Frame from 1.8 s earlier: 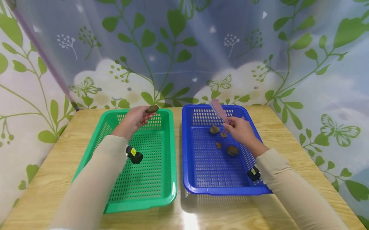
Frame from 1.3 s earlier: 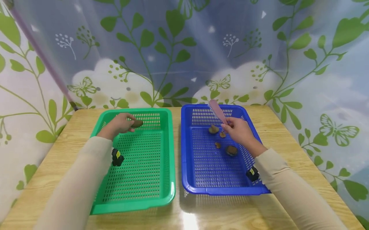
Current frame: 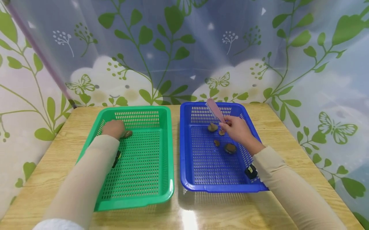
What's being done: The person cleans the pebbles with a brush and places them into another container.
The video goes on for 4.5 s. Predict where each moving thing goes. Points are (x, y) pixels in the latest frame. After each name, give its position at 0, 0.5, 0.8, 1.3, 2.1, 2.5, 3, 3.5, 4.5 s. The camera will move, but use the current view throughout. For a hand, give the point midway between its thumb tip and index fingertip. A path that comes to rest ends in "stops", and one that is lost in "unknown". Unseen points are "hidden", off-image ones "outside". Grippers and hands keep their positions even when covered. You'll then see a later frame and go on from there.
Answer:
pink brush: (216, 111) (218, 109) (222, 109) (225, 107) (219, 109) (219, 109) (219, 108) (218, 101) (217, 109)
round dark grey pebble: (230, 148) (230, 148) (230, 148) (230, 148) (230, 148) (231, 150) (231, 150) (224, 131) (210, 118)
left hand: (129, 134) (158, 113) (189, 115) (220, 134) (228, 143) (228, 146) (227, 144) (223, 130) (208, 115)
right hand: (219, 122) (222, 120) (226, 120) (229, 119) (224, 119) (224, 119) (223, 118) (222, 112) (221, 118)

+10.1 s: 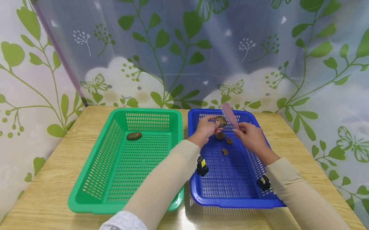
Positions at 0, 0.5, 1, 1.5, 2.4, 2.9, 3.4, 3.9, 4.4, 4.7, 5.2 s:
pink brush: (231, 116) (225, 119) (226, 119) (231, 119) (224, 120) (226, 120) (230, 116) (224, 119) (223, 121) (226, 120) (230, 116)
right hand: (232, 127) (228, 130) (229, 130) (233, 130) (227, 132) (229, 132) (232, 126) (227, 129) (226, 132) (229, 131) (232, 128)

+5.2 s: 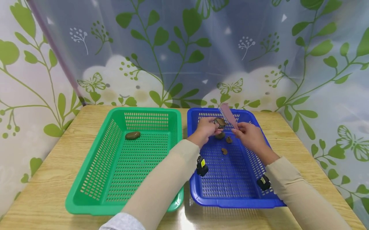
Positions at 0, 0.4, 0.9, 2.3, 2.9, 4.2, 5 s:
pink brush: (229, 116) (223, 120) (222, 121) (222, 119) (224, 120) (222, 120) (226, 119)
right hand: (232, 127) (226, 130) (226, 132) (226, 130) (228, 130) (225, 131) (229, 129)

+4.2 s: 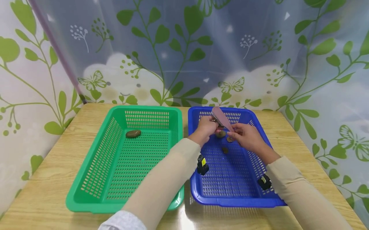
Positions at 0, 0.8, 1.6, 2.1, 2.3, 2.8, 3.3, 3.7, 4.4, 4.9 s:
pink brush: (223, 119) (227, 118) (226, 115) (223, 119) (225, 119) (232, 114) (225, 116) (223, 119) (234, 114) (232, 112)
right hand: (226, 130) (230, 128) (229, 126) (227, 130) (228, 129) (233, 126) (228, 127) (226, 130) (234, 125) (232, 124)

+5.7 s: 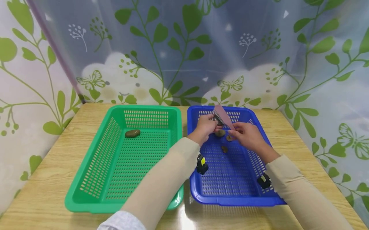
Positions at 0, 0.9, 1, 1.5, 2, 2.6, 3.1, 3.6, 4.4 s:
pink brush: (224, 118) (228, 113) (226, 113) (222, 119) (229, 115) (222, 116) (225, 115) (230, 113) (225, 112)

